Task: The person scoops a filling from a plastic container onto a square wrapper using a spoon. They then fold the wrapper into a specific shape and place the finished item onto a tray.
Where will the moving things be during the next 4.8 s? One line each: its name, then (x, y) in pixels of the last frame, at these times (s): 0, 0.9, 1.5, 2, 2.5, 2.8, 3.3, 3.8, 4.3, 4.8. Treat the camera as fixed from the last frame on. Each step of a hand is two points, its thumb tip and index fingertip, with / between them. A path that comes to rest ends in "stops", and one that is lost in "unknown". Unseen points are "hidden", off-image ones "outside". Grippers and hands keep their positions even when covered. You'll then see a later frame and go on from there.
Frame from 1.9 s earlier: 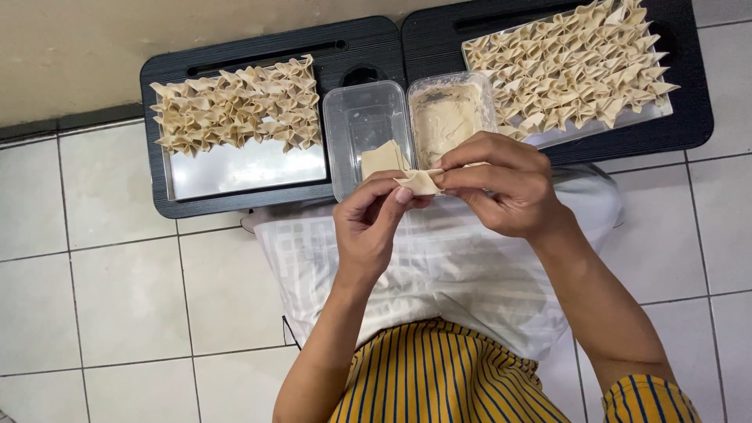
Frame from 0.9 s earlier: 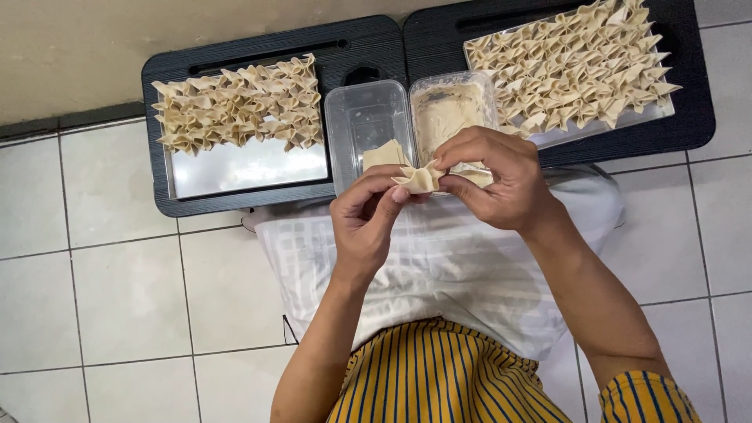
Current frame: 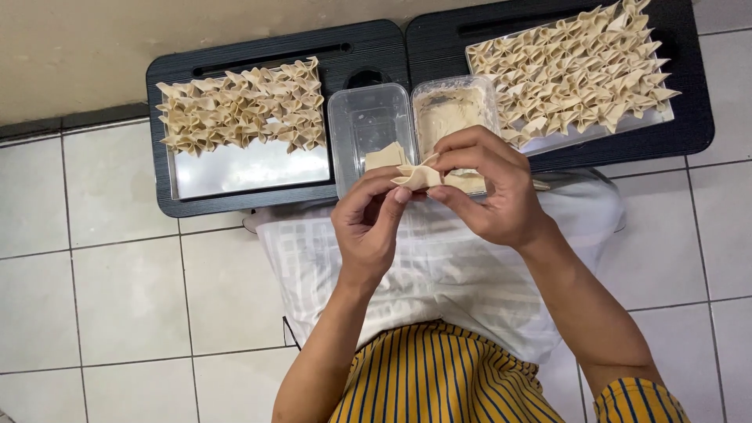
flower-shaped folded dumpling: (418, 176) (422, 180) (419, 179) (419, 188) (416, 191) (417, 186) (412, 184) (411, 184) (414, 190) (407, 213)
left hand: (407, 190)/(411, 185) (410, 190)/(417, 187) (404, 190)/(411, 187) (405, 190)/(410, 187) (403, 194)/(406, 187) (417, 199)/(408, 188) (407, 192)/(402, 190) (411, 192)/(404, 188) (411, 201)/(406, 192) (411, 212)/(403, 209)
right hand: (428, 187)/(430, 167) (443, 181)/(429, 187) (443, 169)/(433, 176) (430, 176)/(430, 176) (427, 190)/(428, 177) (430, 183)/(431, 175) (426, 185)/(429, 179) (424, 183)/(426, 178) (426, 188)/(450, 164) (429, 252)/(420, 212)

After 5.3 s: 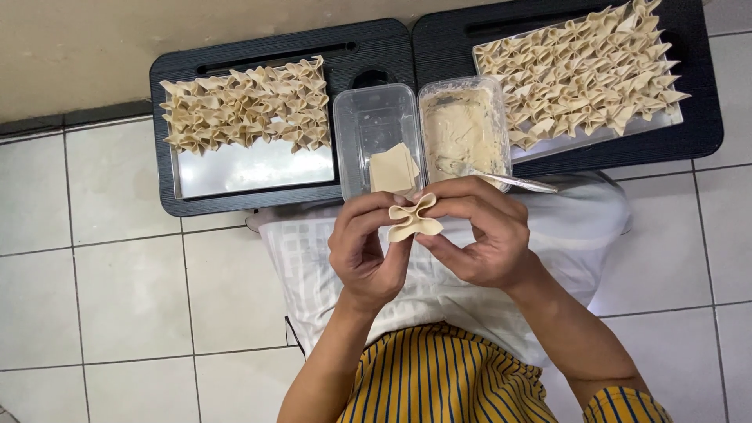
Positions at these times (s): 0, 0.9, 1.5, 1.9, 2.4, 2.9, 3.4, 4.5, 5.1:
flower-shaped folded dumpling: (414, 217) (415, 230) (426, 232) (430, 238) (429, 227) (420, 216) (419, 215) (421, 235) (423, 254)
left hand: (418, 217)/(407, 214) (415, 234)/(403, 230) (384, 243)/(396, 223) (399, 241)/(414, 238) (413, 238)/(410, 227) (405, 231)/(395, 222) (408, 229)/(407, 216) (412, 244)/(414, 239) (415, 258)/(416, 252)
right hand: (414, 233)/(424, 213) (421, 232)/(424, 230) (431, 234)/(436, 226) (436, 238)/(441, 230) (440, 220)/(450, 215) (420, 236)/(426, 214) (424, 234)/(429, 220) (425, 249)/(430, 239) (442, 256)/(445, 231)

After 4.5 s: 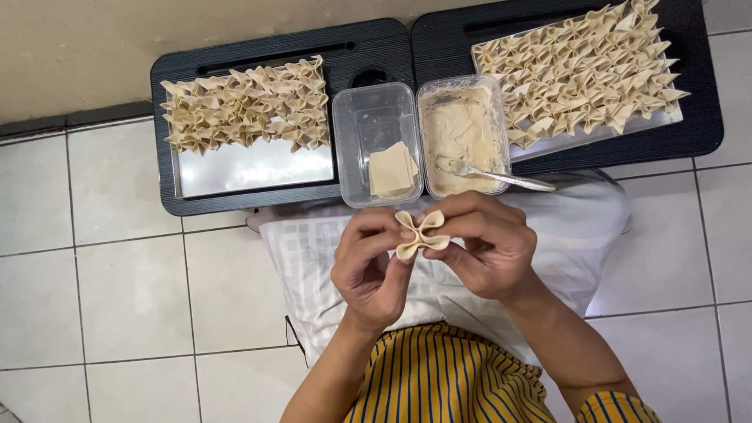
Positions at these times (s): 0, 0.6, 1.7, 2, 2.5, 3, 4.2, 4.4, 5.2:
flower-shaped folded dumpling: (421, 234) (422, 253) (418, 251) (416, 250) (419, 250) (417, 256) (403, 244) (374, 234) (288, 185)
left hand: (412, 243)/(414, 238) (414, 257)/(416, 251) (417, 258)/(411, 248) (417, 256)/(409, 244) (415, 255)/(412, 248) (413, 255)/(408, 250) (390, 244)/(396, 235) (370, 231)/(374, 223) (298, 231)/(307, 219)
right hand: (424, 248)/(430, 238) (441, 255)/(444, 230) (424, 250)/(423, 246) (421, 243)/(423, 243) (423, 248)/(423, 245) (417, 248)/(425, 252) (430, 255)/(404, 208) (386, 228)/(377, 221) (308, 175)/(307, 174)

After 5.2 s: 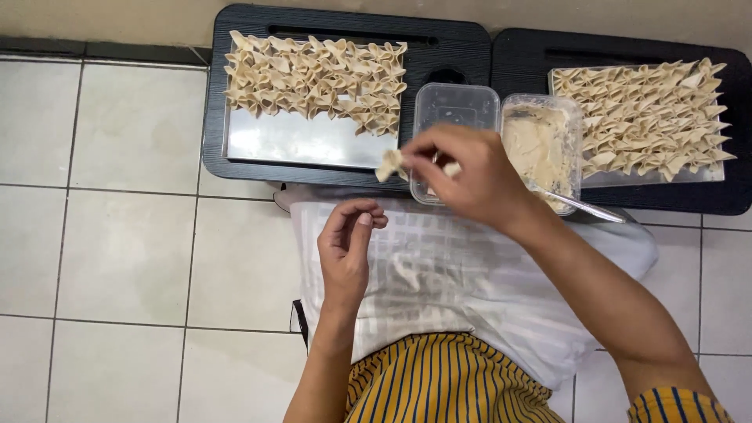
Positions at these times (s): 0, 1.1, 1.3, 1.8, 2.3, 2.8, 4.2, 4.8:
flower-shaped folded dumpling: (391, 165) (339, 122) (341, 123) (352, 127) stops
flat square dough wrapper: (463, 169) (463, 169) (463, 169) (463, 169) (460, 166) (461, 167) (475, 171) (493, 167)
left hand: (366, 215)/(375, 205) (359, 218)/(368, 212) (361, 222)/(368, 212) (371, 220)/(374, 221) (448, 198)/(452, 177) (456, 196)/(458, 175) (477, 165)/(491, 166) (493, 159)/(509, 168)
right hand: (408, 159)/(408, 158) (339, 135)/(341, 115) (342, 126)/(345, 108) (414, 140)/(419, 122) (472, 191)/(467, 166) (471, 186)/(470, 181) (559, 205)/(569, 191) (572, 202)/(568, 194)

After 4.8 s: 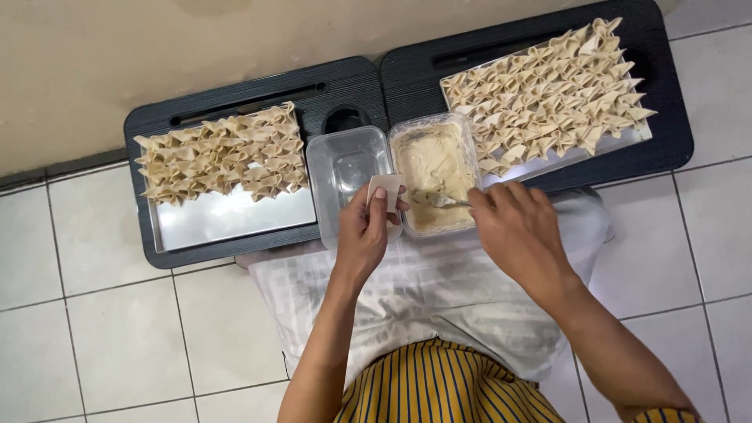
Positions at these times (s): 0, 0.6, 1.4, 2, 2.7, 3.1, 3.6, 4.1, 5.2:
flat square dough wrapper: (384, 193) (370, 182) (363, 180) (380, 186) (383, 188) (383, 191) (382, 194) (412, 200) (399, 203)
metal spoon: (470, 204) (467, 187) (470, 187) (478, 189) (480, 175) (481, 178) (487, 175) (518, 174) (482, 196)
left hand: (379, 188)/(403, 188) (377, 188)/(402, 185) (376, 185)/(401, 185) (375, 184)/(401, 184) (374, 182)/(399, 184) (372, 184)/(392, 188) (374, 185)/(390, 184) (384, 190)/(399, 194) (382, 208)/(395, 200)
right hand: (475, 203)/(471, 195) (481, 174)/(487, 185) (473, 181)/(485, 185) (478, 186)/(496, 191) (491, 177)/(498, 176) (491, 178)/(491, 183) (495, 180)/(494, 179) (527, 180)/(524, 174) (508, 199)/(490, 189)

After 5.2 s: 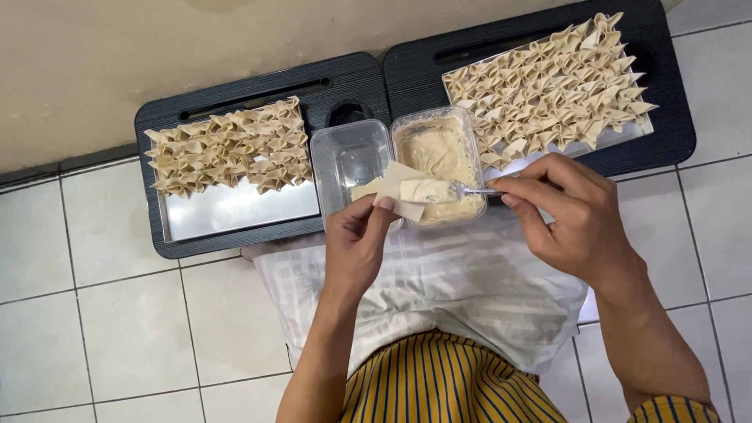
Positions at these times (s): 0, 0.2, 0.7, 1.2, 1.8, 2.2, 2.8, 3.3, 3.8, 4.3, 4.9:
left hand: (387, 203)/(400, 196) (384, 199)/(399, 194) (382, 203)/(402, 200) (387, 201)/(406, 192) (392, 201)/(417, 208) (381, 197)/(393, 224) (384, 198)/(405, 190) (376, 202)/(402, 207) (375, 199)/(391, 224) (370, 204)/(393, 223) (367, 201)/(392, 199)
right hand: (513, 193)/(495, 183) (514, 196)/(490, 183) (525, 194)/(500, 179) (547, 210)/(492, 184) (542, 198)/(491, 181) (553, 185)/(501, 174) (532, 212)/(493, 185) (548, 197)/(501, 179) (535, 211)/(490, 190) (539, 202)/(497, 175) (526, 207)/(492, 185)

